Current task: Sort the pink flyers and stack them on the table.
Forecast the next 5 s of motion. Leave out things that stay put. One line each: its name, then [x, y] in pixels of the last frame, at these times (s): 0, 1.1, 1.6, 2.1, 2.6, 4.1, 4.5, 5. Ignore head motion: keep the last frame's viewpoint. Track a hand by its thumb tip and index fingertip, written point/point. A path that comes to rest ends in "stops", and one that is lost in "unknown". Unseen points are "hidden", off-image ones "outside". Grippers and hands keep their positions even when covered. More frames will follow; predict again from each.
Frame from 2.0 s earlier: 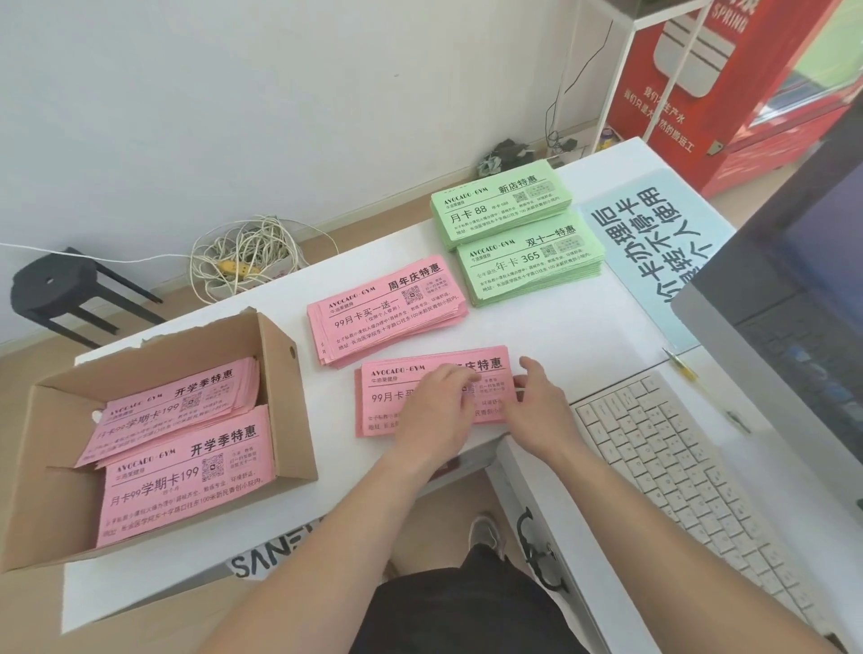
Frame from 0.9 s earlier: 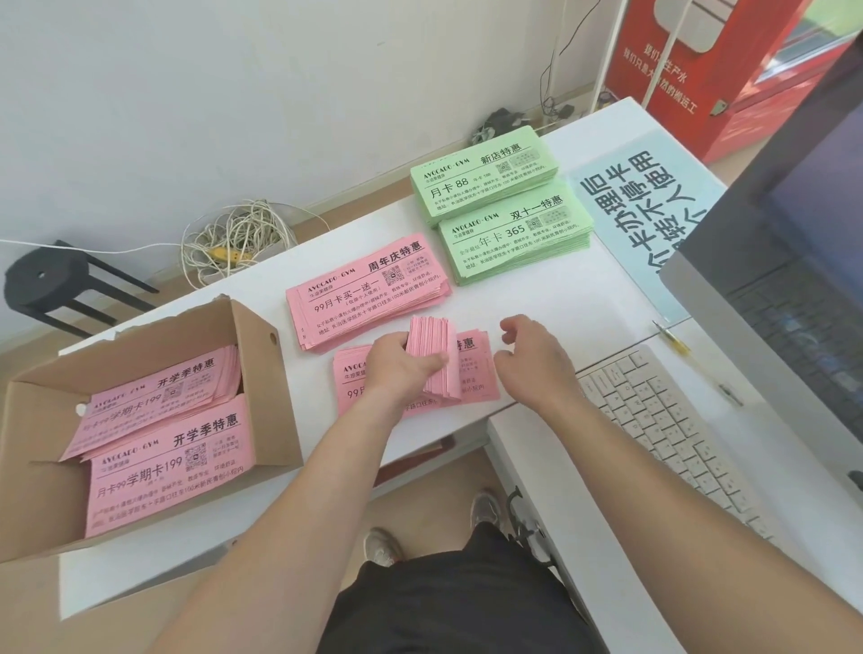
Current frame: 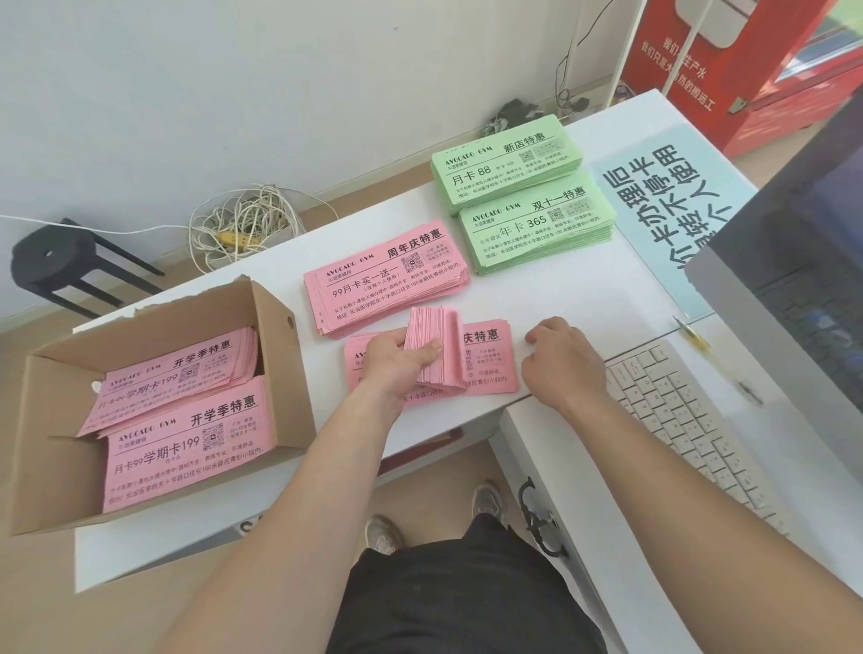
pink flyer stack: [387, 278] [387, 278] [387, 278] [387, 278] [387, 278] [377, 269] [374, 264] [368, 269]
left hand: [439, 347]/[435, 333] [420, 346]/[433, 337] [415, 346]/[435, 338] [416, 348]/[442, 340] [422, 361]/[452, 346] [386, 278]/[395, 266] [379, 213]/[390, 255] [389, 254]/[386, 255]
right hand: [544, 355]/[532, 338] [533, 358]/[532, 345] [531, 358]/[531, 344] [538, 360]/[531, 344] [539, 364]/[529, 343] [428, 252]/[452, 241] [426, 231]/[402, 241] [395, 252]/[398, 240]

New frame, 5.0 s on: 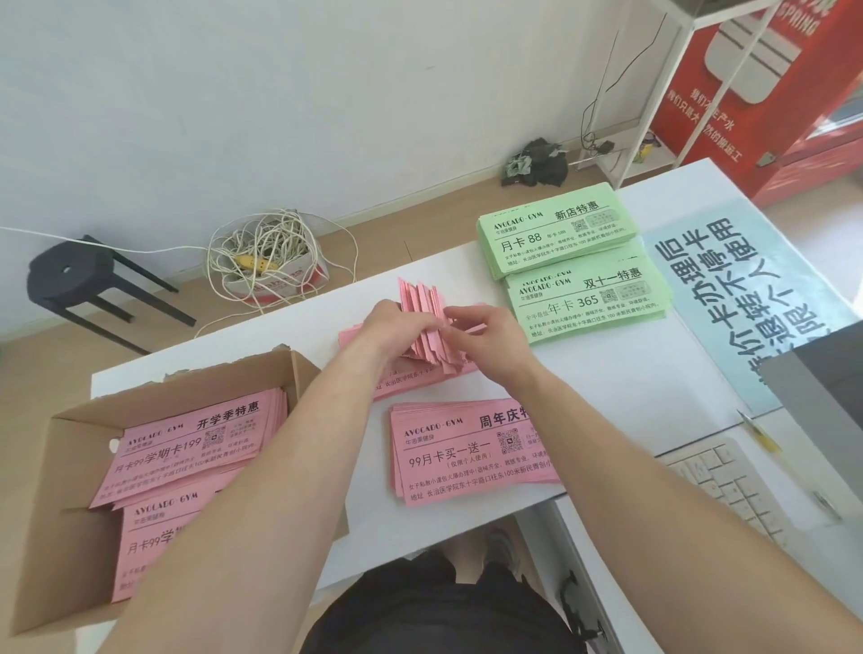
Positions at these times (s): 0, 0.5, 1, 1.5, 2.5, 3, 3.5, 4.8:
left hand: [439, 330]/[434, 328] [428, 334]/[430, 323] [434, 330]/[428, 327] [419, 332]/[424, 327] [422, 320]/[428, 323] [398, 363]/[350, 339] [393, 357]/[359, 340] [397, 392]/[408, 297]
right hand: [444, 327]/[446, 311] [501, 327]/[480, 335] [515, 350]/[508, 336] [521, 347]/[507, 332] [520, 330]/[512, 318] [474, 350]/[503, 332] [452, 355]/[498, 319] [471, 388]/[430, 291]

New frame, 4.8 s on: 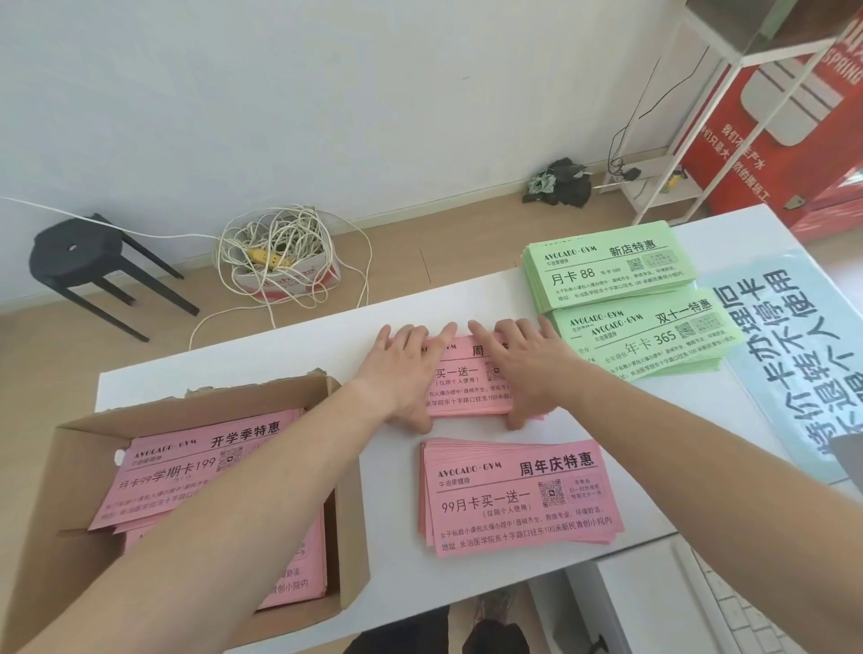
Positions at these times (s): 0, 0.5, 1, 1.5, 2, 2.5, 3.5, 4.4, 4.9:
pink flyer stack: [465, 379] [467, 379] [467, 391] [469, 393] [467, 398] [468, 396] [452, 346] [460, 337] [461, 336]
left hand: [429, 425]/[449, 324] [435, 412]/[440, 324] [435, 407]/[436, 338] [436, 417]/[432, 331] [437, 423]/[427, 345] [433, 423]/[434, 339] [409, 352]/[407, 320] [409, 342]/[374, 304] [411, 356]/[389, 326]
right hand: [510, 427]/[473, 319] [481, 403]/[486, 324] [492, 417]/[495, 341] [484, 410]/[492, 352] [494, 409]/[494, 363] [495, 408]/[494, 361] [487, 350]/[496, 303] [516, 348]/[519, 321] [506, 359]/[521, 320]

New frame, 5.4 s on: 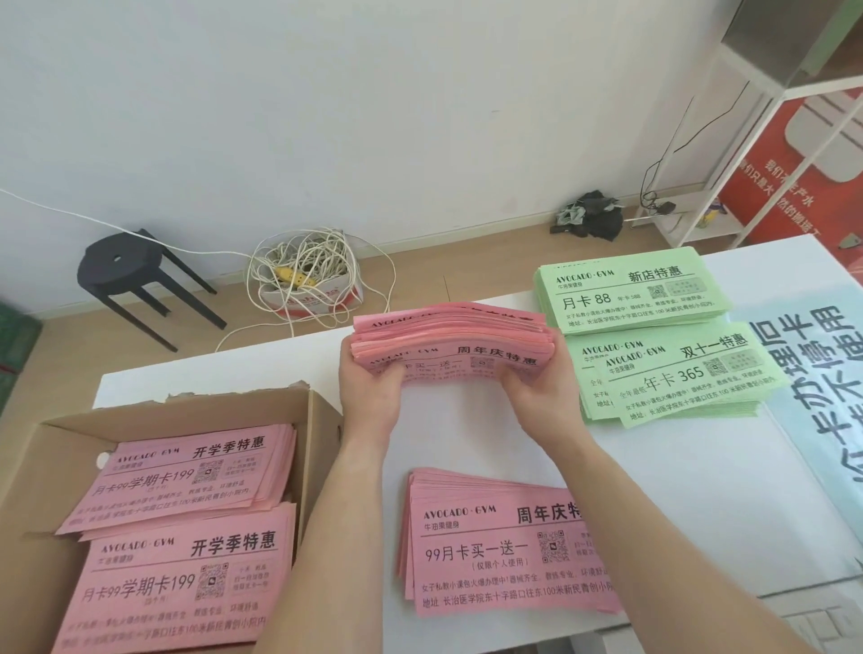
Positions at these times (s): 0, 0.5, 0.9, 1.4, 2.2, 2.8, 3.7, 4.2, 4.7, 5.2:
pink flyer stack: [452, 344] [459, 355] [459, 359] [463, 360] [463, 371] [459, 373] [473, 399] [468, 400] [459, 406] [457, 401]
left hand: [398, 369]/[383, 335] [405, 383]/[383, 340] [395, 330]/[380, 336] [379, 327]/[385, 336] [377, 329]/[384, 349] [367, 320]/[381, 343] [415, 407]/[403, 377] [482, 410]/[504, 397] [517, 373]/[496, 390] [478, 390]/[473, 398]
right hand: [505, 372]/[519, 335] [493, 383]/[522, 339] [503, 388]/[515, 350] [516, 350]/[518, 350] [489, 409]/[519, 359] [496, 390]/[504, 361] [509, 409]/[520, 396] [500, 405]/[520, 395] [539, 416]/[501, 374] [545, 407]/[517, 389]

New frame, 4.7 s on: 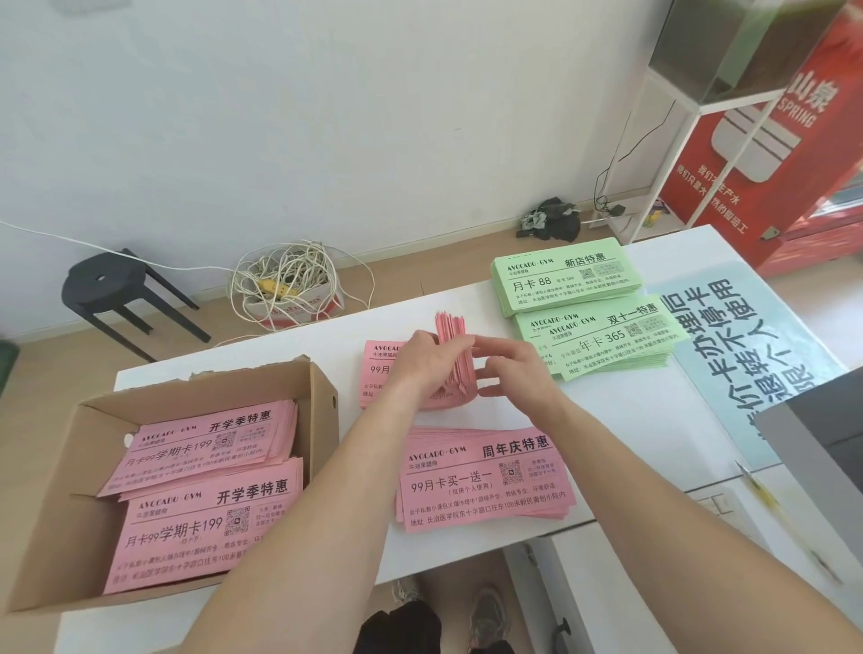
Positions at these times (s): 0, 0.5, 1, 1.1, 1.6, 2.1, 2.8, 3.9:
pink flyer stack: [431, 368] [430, 368] [440, 370] [439, 369] [441, 368] [441, 369] [443, 370] [442, 351]
left hand: [474, 337]/[460, 354] [447, 357]/[444, 365] [443, 358]/[441, 362] [443, 357]/[443, 359] [440, 354]/[440, 351] [429, 349]/[440, 359] [445, 358]/[459, 366] [408, 366]/[399, 337]
right hand: [494, 371]/[464, 342] [499, 364]/[477, 353] [527, 367]/[517, 380] [526, 366]/[515, 377] [525, 370]/[517, 381] [526, 371]/[517, 382] [526, 368]/[520, 381] [492, 356]/[505, 333]

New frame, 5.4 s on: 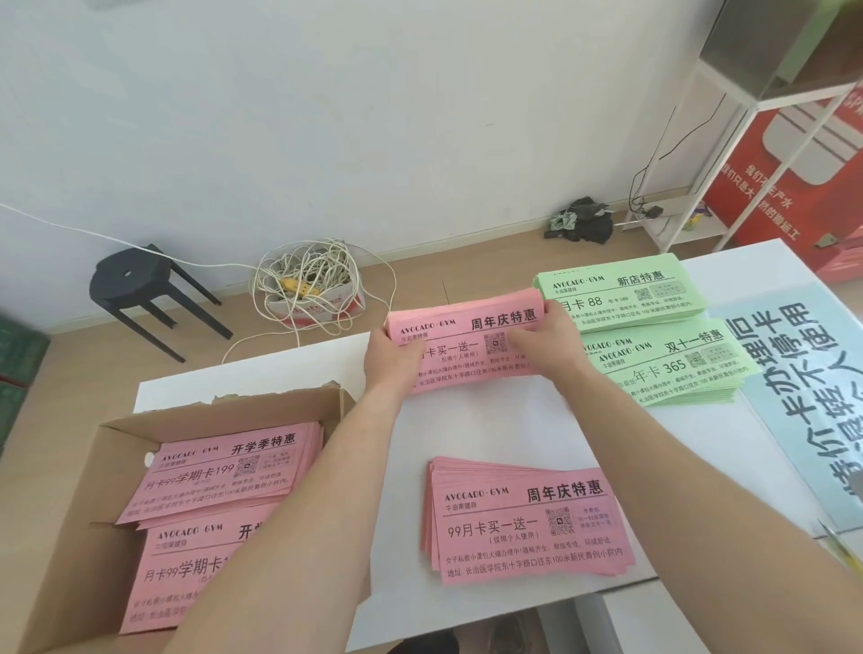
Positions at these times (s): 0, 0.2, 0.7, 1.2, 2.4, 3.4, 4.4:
pink flyer stack: [526, 521] [526, 521] [526, 521] [526, 521] [526, 521] [527, 537] [519, 539]
pink flyer stack: [467, 341] [453, 336] [458, 334] [488, 336] stops
left hand: [418, 342]/[406, 335] [414, 331]/[398, 331] [426, 342]/[397, 332] [565, 269]/[539, 241] [608, 293]/[569, 262] [485, 548]/[483, 460] [469, 542]/[462, 492]
right hand: [516, 336]/[521, 317] [500, 326]/[507, 310] [510, 323]/[535, 278] [603, 328]/[624, 315] [643, 384]/[694, 386] [575, 574]/[557, 470] [571, 532]/[576, 490]

